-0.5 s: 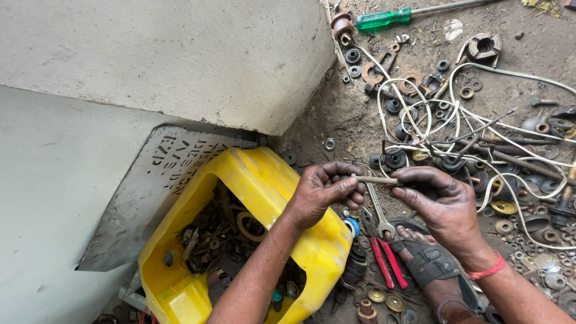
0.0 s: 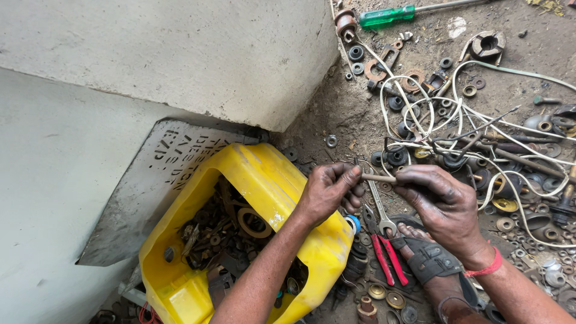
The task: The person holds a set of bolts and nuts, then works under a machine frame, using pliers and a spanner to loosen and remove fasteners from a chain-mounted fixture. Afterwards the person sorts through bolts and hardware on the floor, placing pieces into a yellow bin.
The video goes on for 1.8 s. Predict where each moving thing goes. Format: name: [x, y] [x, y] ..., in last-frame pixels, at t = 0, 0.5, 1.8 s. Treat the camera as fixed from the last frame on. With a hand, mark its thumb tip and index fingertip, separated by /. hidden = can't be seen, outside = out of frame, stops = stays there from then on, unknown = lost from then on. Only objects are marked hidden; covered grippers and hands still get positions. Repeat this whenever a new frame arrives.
long steel bolt with nut: [379, 178] [388, 179] [295, 156]
left hand: [357, 172]/[361, 180] [370, 190]/[370, 177] [296, 161]/[306, 145]
right hand: [400, 193]/[399, 178] [409, 180]/[402, 177] [376, 244]/[369, 226]

